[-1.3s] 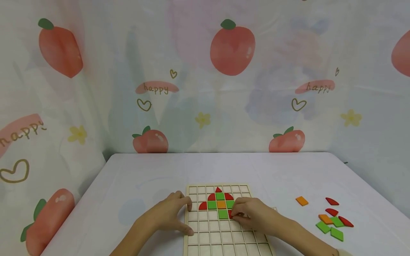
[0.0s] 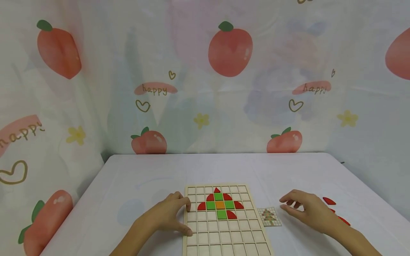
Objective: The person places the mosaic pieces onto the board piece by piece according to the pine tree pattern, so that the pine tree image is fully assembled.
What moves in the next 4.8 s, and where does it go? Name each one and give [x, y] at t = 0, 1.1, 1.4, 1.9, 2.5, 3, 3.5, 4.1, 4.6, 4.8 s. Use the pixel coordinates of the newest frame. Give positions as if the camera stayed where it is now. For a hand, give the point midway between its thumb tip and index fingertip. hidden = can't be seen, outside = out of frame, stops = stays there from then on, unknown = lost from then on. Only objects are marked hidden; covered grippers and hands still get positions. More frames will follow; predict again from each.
red quarter-circle mosaic piece: [332, 211] [328, 210] [328, 210] [317, 205] [296, 201] [276, 201] [260, 204] [243, 206] [226, 211] [220, 213]
right hand: [286, 205] [334, 211] [332, 210] [323, 207] [302, 203] [283, 203] [267, 204] [249, 207] [234, 211] [228, 214]

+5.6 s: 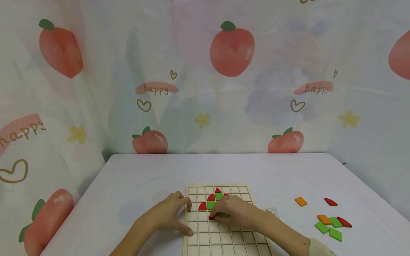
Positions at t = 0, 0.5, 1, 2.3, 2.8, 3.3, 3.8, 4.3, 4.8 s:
orange square mosaic piece: [301, 202] [301, 202] [301, 202] [301, 201] [300, 201] [299, 203] [290, 202] [277, 202] [260, 205]
right hand: [219, 219] [235, 208] [258, 204] [303, 204] [305, 203] [304, 204] [296, 204] [284, 204] [268, 207]

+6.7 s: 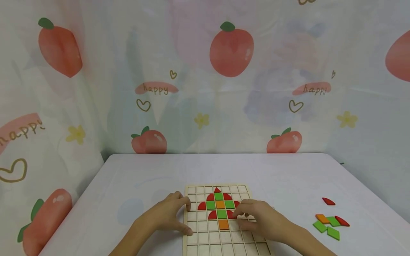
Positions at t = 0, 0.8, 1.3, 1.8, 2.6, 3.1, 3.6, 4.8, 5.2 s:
green square mosaic piece: [320, 227] [320, 227] [320, 227] [320, 227] [320, 226] [314, 226] [302, 222] [263, 217] [249, 221]
right hand: [243, 221] [279, 206] [300, 210] [314, 220] [326, 228] [321, 227] [309, 223] [271, 219] [258, 223]

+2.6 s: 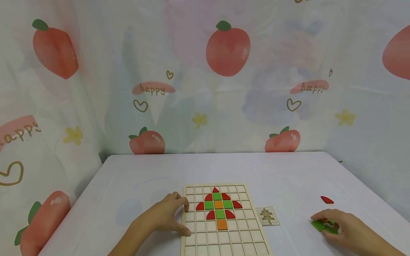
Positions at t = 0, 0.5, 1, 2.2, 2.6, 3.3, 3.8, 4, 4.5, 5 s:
green square mosaic piece: [318, 225] [312, 225] [300, 221] [261, 216] [247, 221] [233, 225] stops
right hand: [325, 226] [319, 226] [307, 222] [269, 218] [256, 223] [243, 228] [244, 226] [252, 223] [278, 216] [301, 220]

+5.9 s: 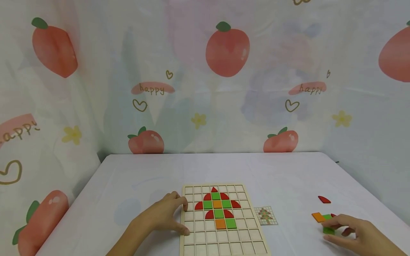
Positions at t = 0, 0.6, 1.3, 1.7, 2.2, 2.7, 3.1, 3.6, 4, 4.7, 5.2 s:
green square mosaic piece: [329, 230] [329, 229] [311, 221] [293, 215] [271, 211] [253, 210] [238, 213] [221, 222] [213, 224] [210, 225] [210, 224]
right hand: [330, 231] [336, 232] [320, 225] [302, 218] [280, 215] [262, 214] [248, 216] [229, 225] [223, 227] [222, 227] [242, 217]

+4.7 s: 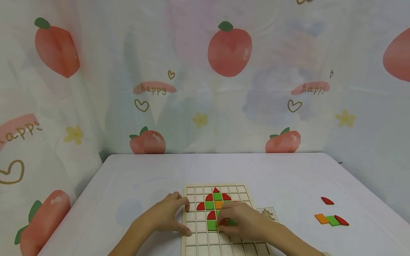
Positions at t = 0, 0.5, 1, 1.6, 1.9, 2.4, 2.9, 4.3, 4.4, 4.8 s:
green square mosaic piece: [333, 220] [333, 220] [333, 220] [333, 220] [333, 220] [332, 220] [332, 220] [328, 235] [328, 235] [327, 232]
right hand: [224, 228] [245, 218] [263, 215] [287, 215] [296, 216] [314, 219] [330, 221] [333, 222] [332, 224] [334, 232]

